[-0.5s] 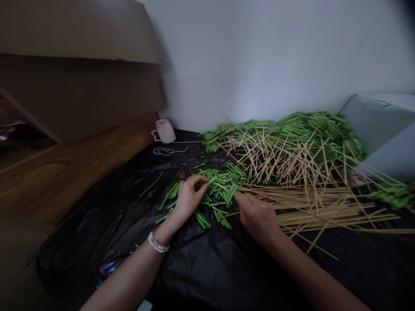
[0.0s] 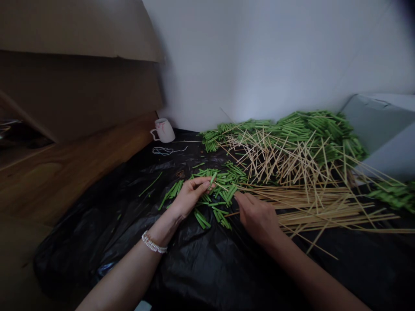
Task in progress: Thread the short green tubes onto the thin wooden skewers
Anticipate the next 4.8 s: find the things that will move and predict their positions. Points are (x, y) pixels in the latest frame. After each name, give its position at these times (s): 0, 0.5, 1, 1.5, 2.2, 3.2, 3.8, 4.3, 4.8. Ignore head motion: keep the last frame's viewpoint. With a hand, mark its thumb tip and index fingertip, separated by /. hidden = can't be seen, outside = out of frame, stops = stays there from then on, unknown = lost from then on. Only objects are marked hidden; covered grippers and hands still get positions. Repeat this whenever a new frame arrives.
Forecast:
short green tube: hidden hidden hidden hidden hidden (209, 187) (211, 177) (213, 178) (214, 179)
left hand: (213, 184)/(215, 180) (213, 184)/(215, 181) (213, 186)/(214, 183) (216, 190)/(215, 188) (217, 187)/(219, 181) (211, 188)/(212, 185) (211, 182)/(212, 179) stops

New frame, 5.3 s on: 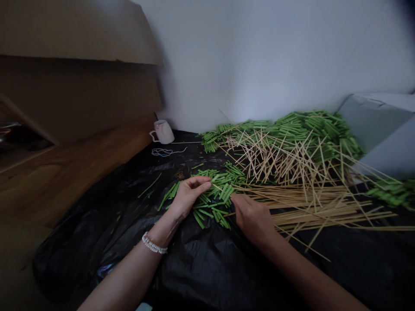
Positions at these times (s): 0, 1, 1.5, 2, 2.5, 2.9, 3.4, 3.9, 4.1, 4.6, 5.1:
short green tube: hidden hidden hidden hidden (203, 178) (212, 180) (210, 180) (212, 183) (213, 183) (215, 185) (216, 186)
left hand: (213, 186)/(211, 182) (214, 195)/(214, 193) (209, 189)/(209, 187) (214, 192)/(217, 192) (204, 182)/(206, 177) (211, 183)/(213, 181) (211, 183)/(213, 181) (212, 187)/(211, 184) (212, 186)/(211, 183) (214, 190)/(212, 187) (217, 193)/(216, 190)

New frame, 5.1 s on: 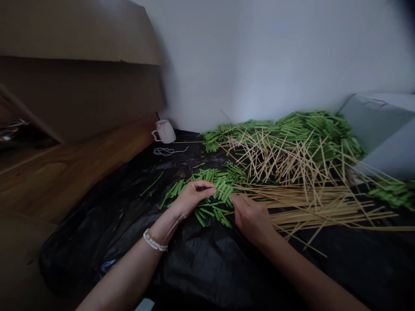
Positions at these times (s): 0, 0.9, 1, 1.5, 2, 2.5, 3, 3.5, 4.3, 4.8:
wooden skewer with green tubes: (228, 195) (232, 190) (232, 190) (234, 190) (232, 192) (232, 192) (232, 192) (231, 193) (231, 184) (223, 175)
short green tube: hidden hidden (207, 207) (215, 178) (212, 179) (212, 179) (212, 179) (216, 182) hidden hidden
left hand: (218, 191)/(217, 189) (205, 216)/(208, 215) (205, 208)/(209, 207) (217, 181)/(219, 181) (214, 180)/(217, 179) (214, 180)/(216, 179) (214, 181)/(216, 181) (216, 184)/(216, 183) (206, 175)/(205, 177) (177, 161)/(178, 160)
right hand: (238, 203)/(229, 197) (241, 199)/(234, 195) (241, 198)/(235, 194) (243, 197)/(235, 192) (240, 199)/(233, 194) (241, 199)/(233, 194) (240, 200)/(233, 195) (239, 201)/(232, 197) (245, 195)/(237, 187) (254, 191)/(247, 186)

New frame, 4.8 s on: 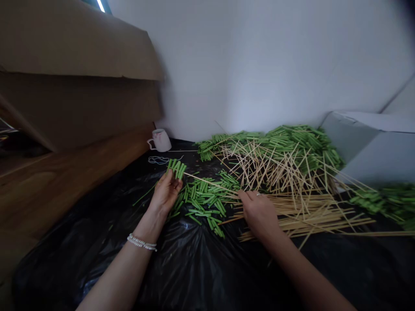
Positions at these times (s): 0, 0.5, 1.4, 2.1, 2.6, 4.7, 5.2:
wooden skewer with green tubes: (217, 184) (216, 174) hidden hidden hidden hidden hidden
left hand: (172, 170)/(173, 169) (164, 166)/(176, 165) (182, 174)/(189, 172) (196, 179)/(200, 178) (212, 199)/(212, 194) (207, 193)/(208, 193) (205, 190)/(206, 190)
right hand: (247, 200)/(240, 195) (247, 197)/(237, 194) (245, 185)/(243, 186) (263, 178)/(264, 168) (311, 195)/(299, 192) outside unknown

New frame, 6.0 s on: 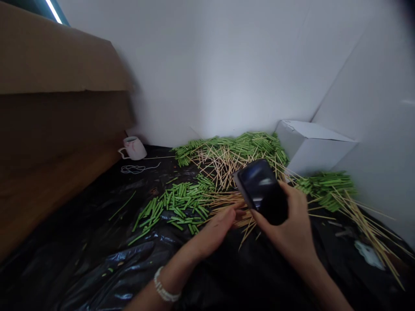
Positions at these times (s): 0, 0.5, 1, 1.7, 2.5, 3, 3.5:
black smartphone: (263, 193) (232, 207) (235, 217) (233, 211) (232, 209) stops
left hand: (238, 209)/(250, 203) (214, 193)/(236, 195) (222, 199)/(238, 204) (219, 196)/(234, 199) (217, 194)/(233, 197) (213, 194)/(228, 194) (213, 195)/(226, 192)
right hand: (257, 207)/(277, 181) (232, 233)/(248, 196) (249, 191)/(247, 181) (232, 214)/(238, 195) (228, 229)/(240, 192) (225, 237)/(242, 197) (225, 237)/(247, 197)

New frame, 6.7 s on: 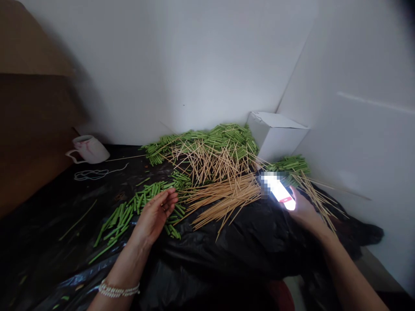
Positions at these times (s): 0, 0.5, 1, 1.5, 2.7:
left hand: (169, 194)/(173, 189) (170, 194)/(174, 190) (171, 194)/(174, 191) (155, 188)/(160, 188) (173, 204)/(174, 203)
right hand: (280, 203)/(291, 186) (296, 198)/(297, 184) (269, 221)/(266, 212) (228, 200)/(222, 196) (190, 202)/(185, 202)

